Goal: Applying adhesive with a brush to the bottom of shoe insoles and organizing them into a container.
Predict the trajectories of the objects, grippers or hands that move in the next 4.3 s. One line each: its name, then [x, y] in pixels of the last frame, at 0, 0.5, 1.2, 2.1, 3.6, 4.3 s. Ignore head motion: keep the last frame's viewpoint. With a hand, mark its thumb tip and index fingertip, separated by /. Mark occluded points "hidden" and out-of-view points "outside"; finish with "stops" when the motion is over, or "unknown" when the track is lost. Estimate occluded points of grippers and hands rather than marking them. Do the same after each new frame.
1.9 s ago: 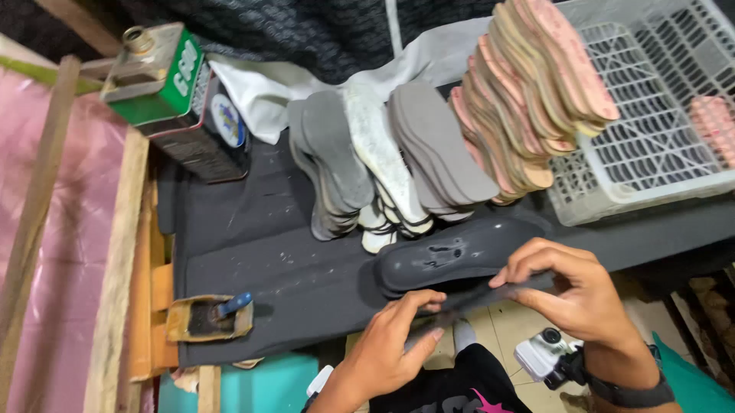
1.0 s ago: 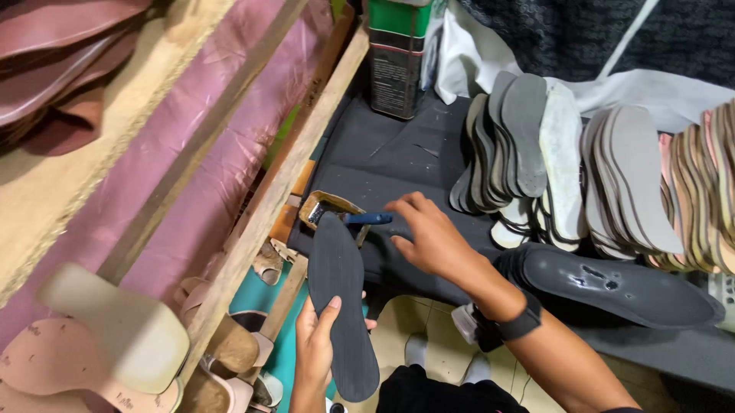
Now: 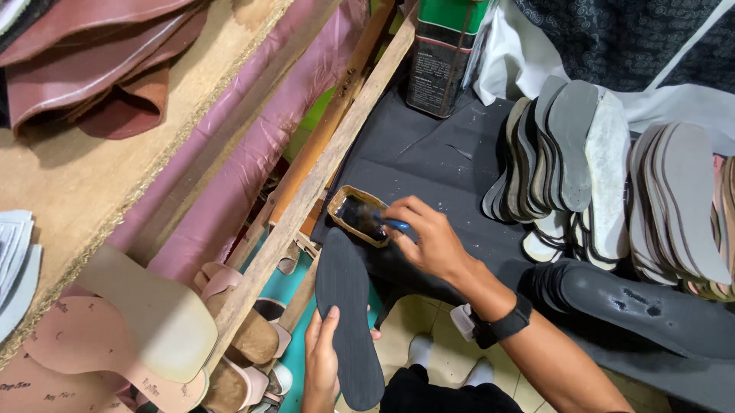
black insole: [348, 319] [356, 310] [366, 302] [486, 299] [618, 374] [623, 383]
blue-handled brush: [388, 223] [394, 224] [409, 226] [600, 259] outside outside
left hand: [335, 308]/[350, 295] [338, 299]/[353, 282] [329, 286]/[373, 266] [452, 271]/[499, 268] [578, 335]/[623, 325] [561, 335]/[636, 336]
right hand: [388, 229]/[384, 213] [392, 232]/[390, 219] [407, 236]/[403, 222] [603, 275]/[618, 257] outside outside

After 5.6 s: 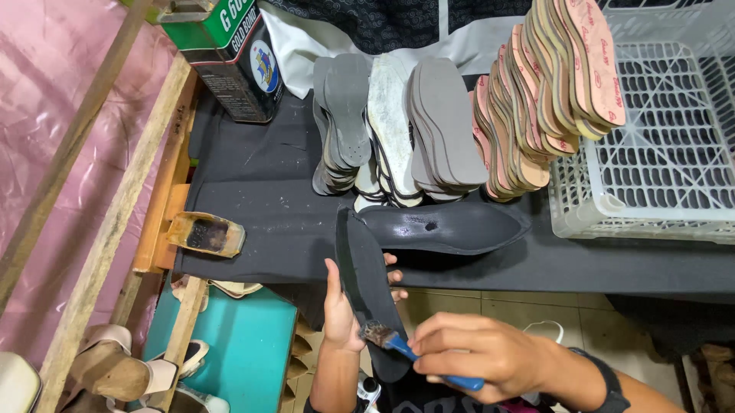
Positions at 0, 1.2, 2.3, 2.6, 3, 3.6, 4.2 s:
black insole: [369, 291] [348, 275] [354, 246] [355, 244] [343, 249] [376, 282] [371, 289]
blue-handled brush: [416, 354] [384, 341] [411, 345] [380, 355] [418, 353] [441, 248] [451, 273]
left hand: [323, 260]/[380, 249] [302, 236]/[362, 229] [317, 201]/[382, 200] [322, 196]/[383, 199] [305, 207]/[371, 205] [341, 244]/[399, 229] [337, 251]/[396, 241]
right hand: [433, 382]/[419, 368] [399, 369]/[386, 350] [423, 380]/[414, 365] [383, 378]/[383, 369] [430, 384]/[420, 372] [444, 262]/[445, 251] [463, 297]/[451, 287]

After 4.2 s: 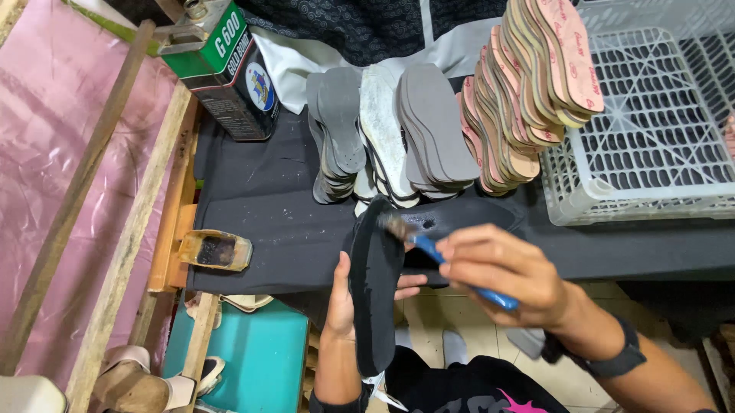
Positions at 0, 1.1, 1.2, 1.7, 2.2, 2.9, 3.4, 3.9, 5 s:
black insole: [374, 285] [372, 264] [366, 267] [360, 290] [362, 292] [365, 282] [357, 248] [356, 238] [355, 237]
blue-handled brush: [446, 259] [419, 265] [417, 285] [388, 279] [417, 305] [425, 303] [396, 353] [384, 364] [391, 347]
left hand: [339, 250]/[396, 238] [338, 223]/[381, 206] [330, 223]/[376, 206] [329, 246]/[375, 234] [336, 249]/[389, 242] [336, 236]/[385, 222] [328, 201]/[378, 192] [330, 190]/[381, 185] [329, 189]/[377, 186]
right hand: [459, 282]/[446, 271] [424, 284]/[421, 273] [421, 306]/[417, 294] [398, 291]/[389, 284] [422, 323]/[417, 319] [432, 318]/[426, 311] [400, 376]/[392, 368] [391, 384]/[383, 368] [393, 363]/[388, 353]

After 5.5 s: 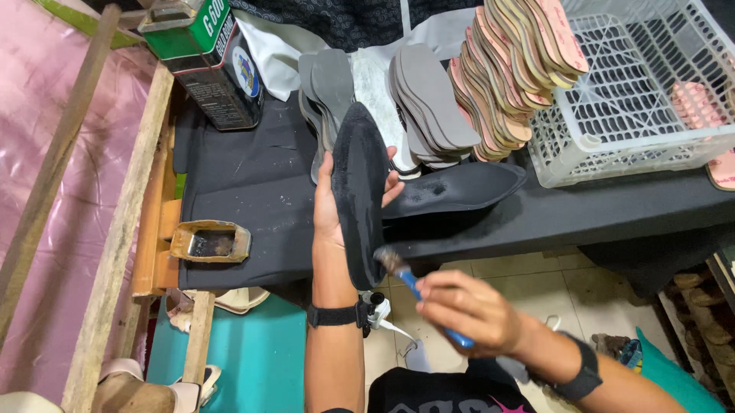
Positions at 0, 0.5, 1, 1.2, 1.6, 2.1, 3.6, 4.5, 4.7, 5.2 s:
black insole: [359, 195] [344, 197] [345, 202] [341, 207] [348, 210] [353, 213] [387, 261] [390, 267] [387, 267] [397, 272]
blue-handled brush: [420, 295] [414, 298] [405, 284] [402, 318] [403, 321] [410, 317] [425, 275] [423, 295] [426, 299] [456, 239]
left hand: [327, 153]/[377, 142] [303, 160]/[349, 139] [306, 167]/[352, 145] [303, 170]/[346, 150] [309, 171]/[355, 153] [317, 173]/[363, 157] [358, 215]/[408, 207] [357, 218]/[411, 215] [350, 220]/[407, 214] [373, 223]/[420, 221]
right hand: [426, 312]/[423, 305] [423, 312]/[418, 305] [414, 294]/[409, 284] [408, 334]/[400, 322] [409, 334]/[405, 323] [417, 336]/[412, 328] [437, 284]/[434, 280] [431, 308]/[431, 302] [433, 316]/[431, 308] [463, 243]/[464, 232]

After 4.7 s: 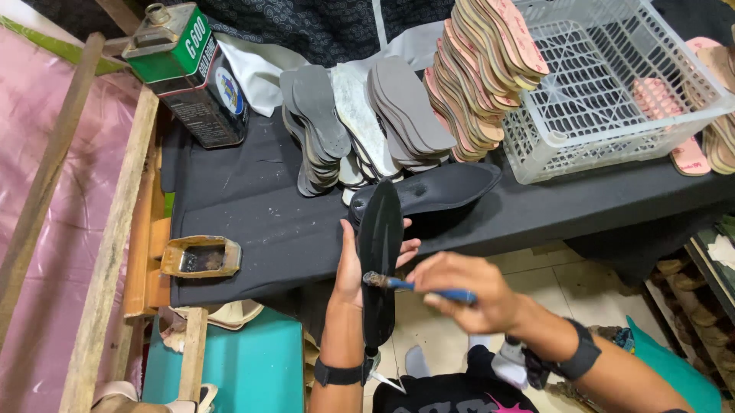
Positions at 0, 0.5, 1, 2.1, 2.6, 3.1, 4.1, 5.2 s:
black insole: [379, 264] [390, 269] [384, 262] [386, 257] [377, 258] [379, 258] [362, 251] [380, 248]
blue-handled brush: [417, 287] [441, 227] [423, 267] [437, 255] [411, 304] [431, 266] [407, 331] [427, 275]
left hand: [340, 220]/[396, 212] [363, 222]/[409, 218] [337, 221]/[400, 213] [360, 212]/[407, 208] [352, 210]/[395, 204] [353, 210]/[400, 206] [332, 206]/[377, 198] [352, 201]/[402, 200]
right hand: [425, 303]/[422, 295] [447, 231]/[448, 220] [431, 275]/[426, 266] [446, 262]/[441, 252] [418, 322]/[416, 312] [435, 279]/[433, 265] [414, 350]/[408, 342] [435, 285]/[433, 274]

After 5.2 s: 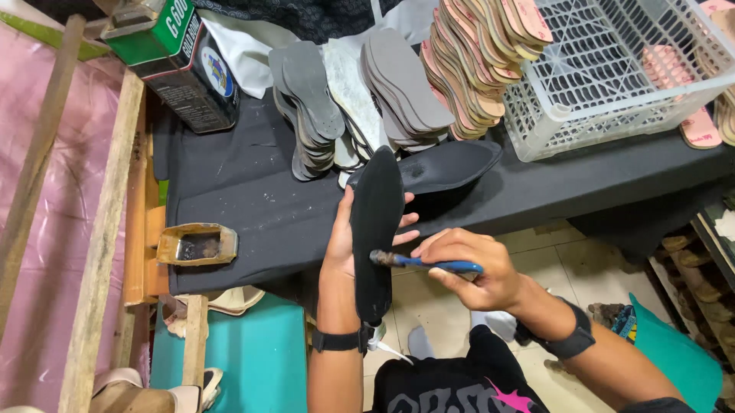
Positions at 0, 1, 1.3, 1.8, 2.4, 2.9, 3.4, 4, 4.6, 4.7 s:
black insole: [376, 234] [361, 222] [360, 220] [352, 220] [331, 238] [265, 334] [228, 405] [249, 327] [567, 206] [614, 199]
blue-handled brush: [424, 262] [417, 304] [415, 311] [416, 308] [424, 267] [261, 247] [207, 248] [208, 245] [208, 245] hidden
left hand: [345, 187]/[397, 184] [327, 180]/[369, 169] [328, 177]/[372, 167] [315, 182]/[358, 165] [288, 200]/[329, 180] [209, 319]/[237, 282] [165, 401]/[194, 358] [189, 310]/[233, 270] [547, 142]/[608, 155] [596, 132]/[655, 152]
right hand: [432, 271]/[429, 261] [421, 317]/[420, 308] [423, 333]/[416, 323] [420, 327]/[417, 317] [436, 271]/[433, 264] [277, 255]/[263, 245] [237, 271]/[195, 266] [263, 263]/[228, 240] [631, 173]/[612, 148] [682, 173]/[663, 146]

